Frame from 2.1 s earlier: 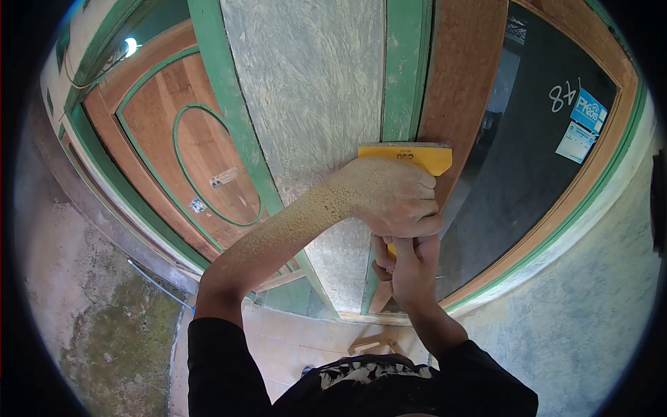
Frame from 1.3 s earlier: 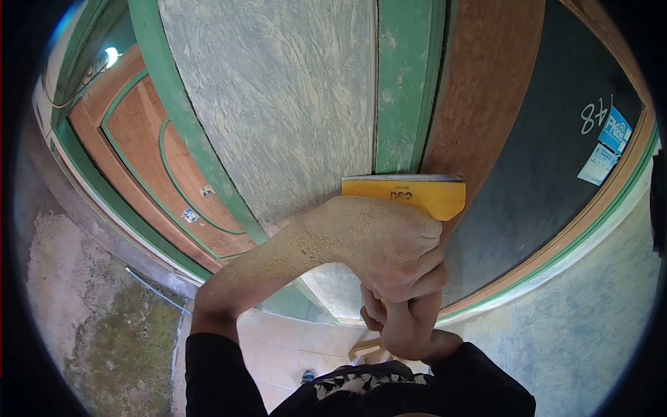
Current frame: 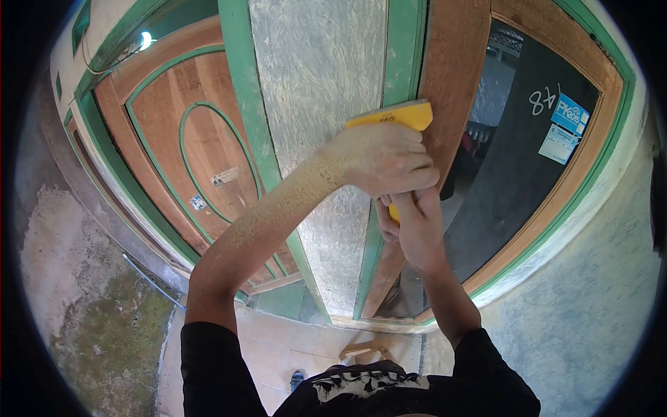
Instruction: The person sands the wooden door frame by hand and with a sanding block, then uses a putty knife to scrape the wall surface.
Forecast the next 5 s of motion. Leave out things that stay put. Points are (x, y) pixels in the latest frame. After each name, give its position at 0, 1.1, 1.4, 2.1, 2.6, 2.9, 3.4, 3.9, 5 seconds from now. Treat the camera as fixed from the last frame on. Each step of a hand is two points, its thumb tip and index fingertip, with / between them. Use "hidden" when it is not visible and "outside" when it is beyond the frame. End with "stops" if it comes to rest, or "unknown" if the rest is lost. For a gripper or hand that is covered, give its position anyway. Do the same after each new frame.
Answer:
yellow wide-blade putty knife: (392, 120) (409, 93) (415, 88) (417, 113) (427, 48) outside hidden hidden hidden
left hand: (408, 185)/(416, 174) (428, 165)/(437, 153) (432, 165)/(444, 151) (438, 178)/(458, 169) (468, 117)/(493, 110) (516, 61)/(562, 53) unknown
right hand: (388, 179)/(386, 195) (404, 148)/(403, 169) (412, 147)/(409, 166) (412, 186)/(417, 178) (446, 143)/(469, 120) (514, 90)/(531, 64) (616, 73)/(617, 67) unknown

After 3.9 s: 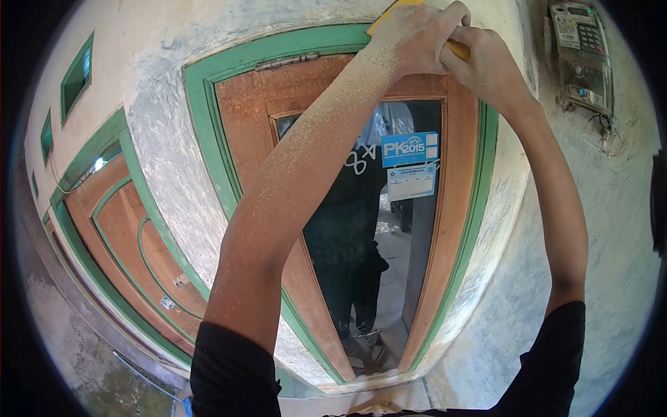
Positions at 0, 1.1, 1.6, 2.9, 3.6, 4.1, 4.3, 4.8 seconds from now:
yellow wide-blade putty knife: (454, 48) (413, 11) outside hidden hidden hidden outside outside
left hand: (458, 56)/(446, 38) (427, 38)/(425, 12) (406, 19)/outside outside outside outside outside outside
right hand: (445, 48)/(447, 42) (393, 19)/(417, 23) outside outside outside outside (377, 4)/outside outside

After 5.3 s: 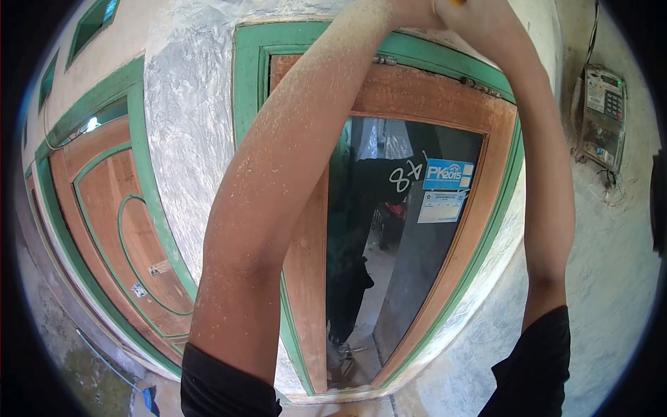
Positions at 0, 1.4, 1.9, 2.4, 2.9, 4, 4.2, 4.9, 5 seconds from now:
yellow wide-blade putty knife: (457, 2) hidden hidden outside outside outside hidden hidden hidden
left hand: (461, 20)/outside (407, 2)/outside (401, 1)/outside (413, 16)/outside (409, 27)/outside outside outside outside outside
right hand: (449, 5)/(459, 11) outside outside (398, 5)/(419, 3) outside outside outside outside outside

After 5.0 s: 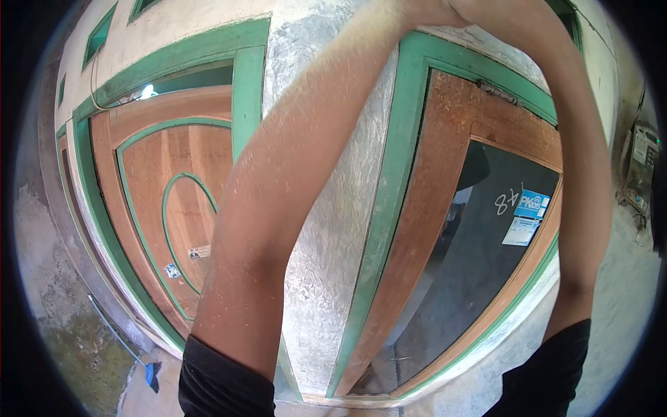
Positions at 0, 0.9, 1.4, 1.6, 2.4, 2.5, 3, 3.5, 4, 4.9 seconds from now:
yellow wide-blade putty knife: hidden hidden (416, 24) (390, 20) hidden hidden hidden hidden (387, 29) (350, 305)
left hand: (488, 13)/outside (434, 6)/outside (421, 41)/(413, 9) (412, 42)/(409, 10) (393, 14)/(372, 3) (393, 13)/(376, 2) (370, 18)/(352, 5) outside (407, 50)/(399, 16) (347, 312)/(368, 298)
right hand: outside/(482, 1) outside (403, 25)/(405, 16) (386, 18)/(390, 17) outside outside outside outside (380, 32)/(384, 23) (379, 340)/(374, 313)

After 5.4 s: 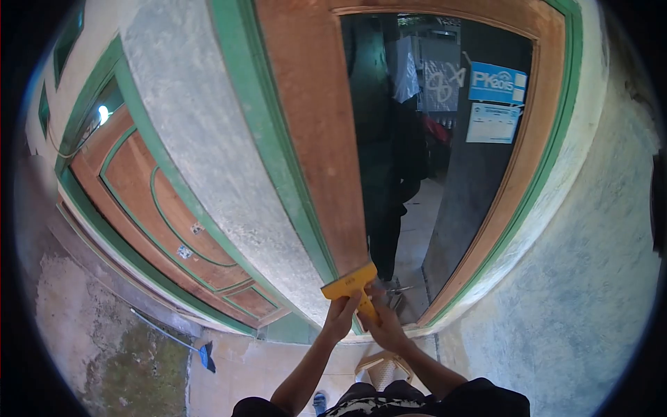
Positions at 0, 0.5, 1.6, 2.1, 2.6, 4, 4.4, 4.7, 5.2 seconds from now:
yellow wide-blade putty knife: (352, 285) (399, 312) (368, 236) (311, 215) hidden (261, 225) (262, 225) (260, 224) (265, 220)
left hand: (356, 293)/(365, 281) (406, 318)/(412, 319) (380, 244)/(387, 247) (317, 223)/(328, 227) unknown
right hand: (359, 316)/(361, 309) (403, 337)/(399, 335) unknown

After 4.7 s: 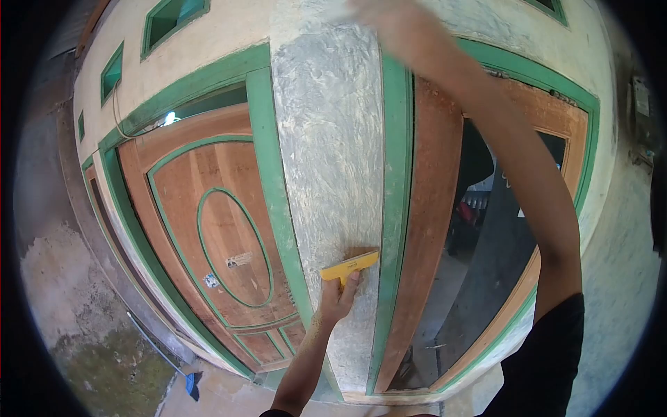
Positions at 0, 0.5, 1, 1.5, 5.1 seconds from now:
yellow wide-blade putty knife: (348, 268) (355, 265) (331, 281) (267, 287) (379, 267)
left hand: (356, 272)/(360, 271) (363, 269)/(367, 267) (339, 280)/(347, 279) (269, 289)/(291, 292) (388, 264)/(382, 282)
right hand: (376, 30)/(362, 18) (451, 15)/outside (330, 117)/(316, 116) (321, 218)/(304, 221) (510, 4)/outside

